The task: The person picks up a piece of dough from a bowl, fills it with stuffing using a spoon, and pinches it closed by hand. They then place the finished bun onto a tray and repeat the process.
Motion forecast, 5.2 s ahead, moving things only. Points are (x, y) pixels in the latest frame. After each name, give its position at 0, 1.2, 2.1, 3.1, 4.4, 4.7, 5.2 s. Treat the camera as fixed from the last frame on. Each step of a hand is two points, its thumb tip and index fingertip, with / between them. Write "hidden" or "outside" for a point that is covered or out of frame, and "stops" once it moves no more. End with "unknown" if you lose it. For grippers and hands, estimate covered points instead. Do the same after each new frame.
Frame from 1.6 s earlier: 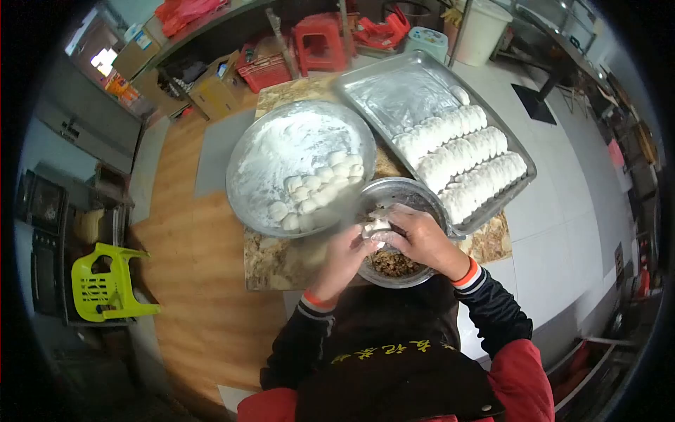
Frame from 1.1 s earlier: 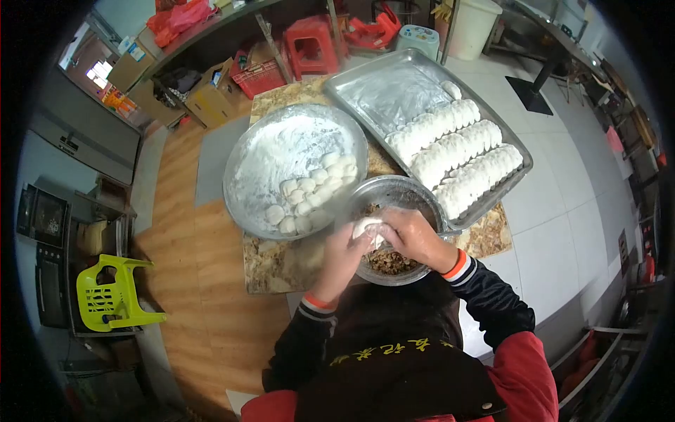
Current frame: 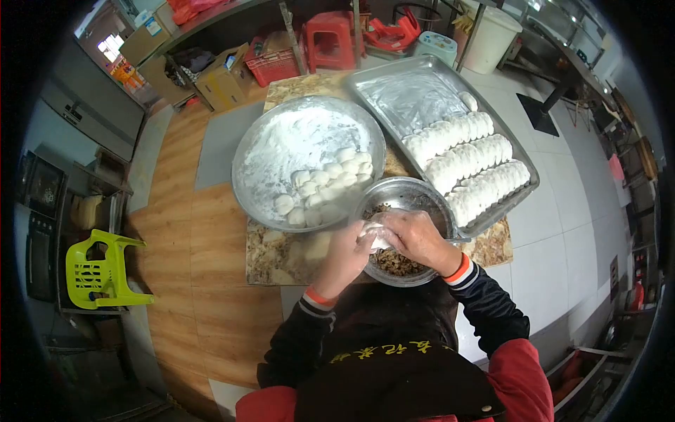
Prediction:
white dough bun: (377, 234) (378, 238) (382, 232) (347, 231) (382, 235) stops
left hand: (374, 233)/(373, 226) (374, 234)/(379, 229) (379, 233)/(381, 229) (340, 223)/(352, 215) (380, 229)/(388, 218) (380, 232)/(388, 219) (381, 241)/(395, 230)
right hand: (383, 235)/(375, 219) (380, 232)/(375, 222) (385, 229)/(382, 215) (421, 229)/(415, 223) (414, 249)/(398, 228) (408, 240)/(403, 218) (407, 242)/(402, 230)

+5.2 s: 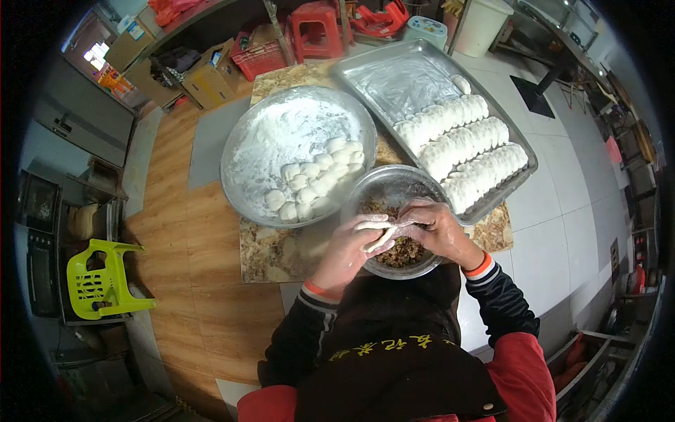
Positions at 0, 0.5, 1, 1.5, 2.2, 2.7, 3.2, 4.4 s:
white dough bun: (377, 233) (383, 232) (385, 238) (381, 241) (386, 231) (385, 231) (393, 161) (457, 85)
left hand: (375, 234)/(389, 222) (372, 231)/(386, 219) (376, 237)/(391, 225) (375, 242)/(388, 228) (391, 244)/(391, 226) (392, 246)/(392, 230) (374, 192)/(370, 182) (268, 214)/(266, 206)
right hand: (402, 234)/(397, 222) (406, 233)/(399, 219) (405, 241)/(395, 226) (404, 247)/(383, 234) (392, 237)/(385, 224) (387, 226)/(380, 211) (394, 182)/(394, 150) (398, 146)/(389, 129)

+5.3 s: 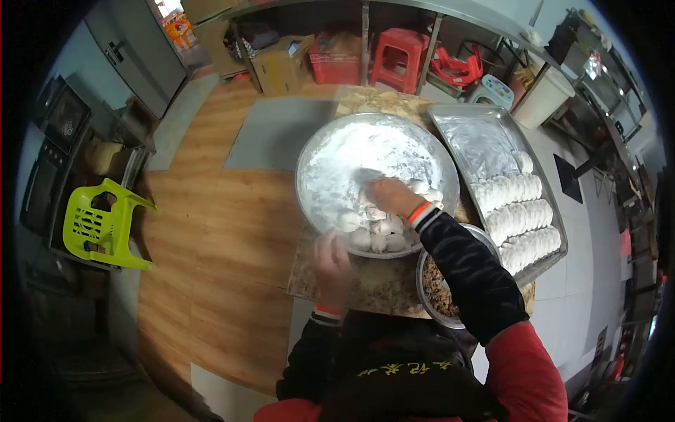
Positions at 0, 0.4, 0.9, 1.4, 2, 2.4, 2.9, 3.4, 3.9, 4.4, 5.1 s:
white dough bun: (368, 194) (391, 199) (439, 188) (458, 257) (454, 270) (461, 262) (459, 274) (459, 280) (460, 271) (461, 273) (456, 278)
left hand: (338, 241)/(336, 231) (354, 240)/(350, 224) (364, 209)/(360, 200) (445, 267)/(447, 258) (446, 269)/(443, 265) (461, 267)/(461, 262) (459, 272)/(457, 270) (455, 271)/(451, 271) (454, 279)/(456, 270) (458, 273)/(456, 271) (451, 269)/(449, 266)
right hand: (371, 192)/(368, 187) (393, 205)/(391, 192) (440, 190)/(440, 180) (457, 267)/(458, 246) (463, 271)/(464, 254) (465, 268)/(466, 254) (466, 271)/(464, 259) (463, 272)/(462, 260) (465, 272)/(464, 258) (460, 274)/(462, 257) (459, 268)/(458, 258)

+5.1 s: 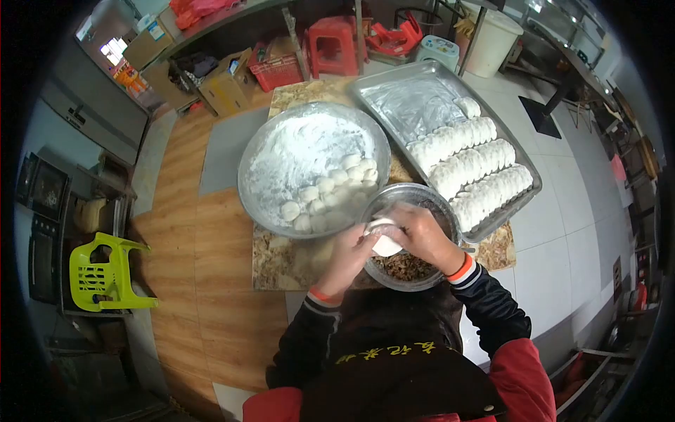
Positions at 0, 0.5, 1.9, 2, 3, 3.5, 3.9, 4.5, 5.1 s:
white dough bun: (385, 238) (379, 234) (351, 224) (352, 232) (390, 241) (386, 248) (385, 246) (388, 248) (394, 248)
metal spoon: hidden hidden (417, 248) (419, 239) (413, 228) (422, 250) (466, 253) stops
left hand: (380, 231)/(380, 229) (377, 232)/(379, 232) (343, 217)/(353, 207) (343, 223)/(350, 214) (373, 225)/(395, 221) (387, 241)/(397, 228) (386, 238)/(393, 228) (389, 246)/(399, 235) (386, 251)/(403, 241)
right hand: (385, 228)/(381, 218) (381, 228)/(379, 216) (438, 253)/(434, 245) (442, 250)/(439, 245) (440, 242)/(432, 230) (439, 255)/(431, 243) (414, 255)/(400, 239) (413, 249)/(408, 236) (414, 251)/(408, 237)

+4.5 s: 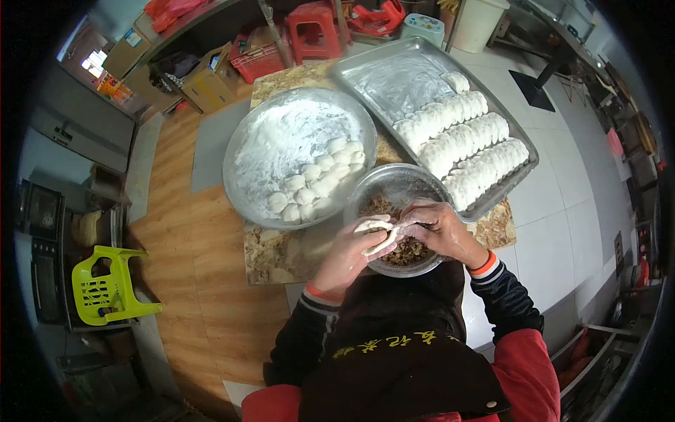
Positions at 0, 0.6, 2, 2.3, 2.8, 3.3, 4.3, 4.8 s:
white dough bun: (378, 234) (383, 234) (382, 227) (385, 229) (383, 222) (417, 100) (448, 84) (448, 84)
left hand: (378, 232)/(389, 220) (375, 238)/(393, 226) (392, 240)/(395, 221) (392, 239)/(391, 223) (386, 225)/(391, 214) (346, 179)/(349, 168) (285, 144)/(286, 145) (337, 151)/(332, 141)
right hand: (405, 233)/(398, 220) (407, 235)/(398, 221) (394, 234)/(387, 216) (393, 238)/(385, 216) (392, 198)/(387, 172) (419, 112)/(423, 99) (438, 91)/(438, 82) (407, 153)/(402, 140)

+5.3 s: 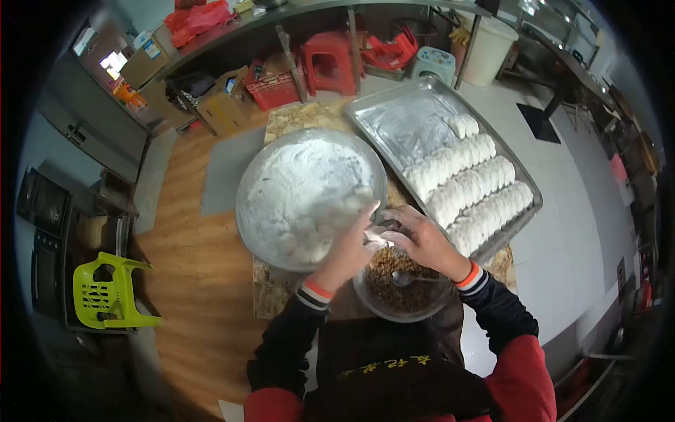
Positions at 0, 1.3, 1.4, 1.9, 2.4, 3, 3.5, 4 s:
white dough bun: (376, 236) (393, 269) (391, 276) (394, 276) (396, 271) (393, 272) (394, 275) (392, 282)
left hand: (380, 241)/(376, 202) (393, 276)/(396, 272) (388, 277)/(388, 271) (393, 275)/(398, 269) (392, 271)/(398, 267) (391, 270)/(397, 265) (390, 273)/(394, 269) (391, 276)/(394, 270)
right hand: (390, 238)/(384, 219) (397, 271)/(394, 259) (395, 272)/(392, 261) (397, 272)/(393, 263) (395, 267)/(393, 256) (395, 267)/(392, 256) (395, 271)/(392, 261) (394, 275)/(389, 266)

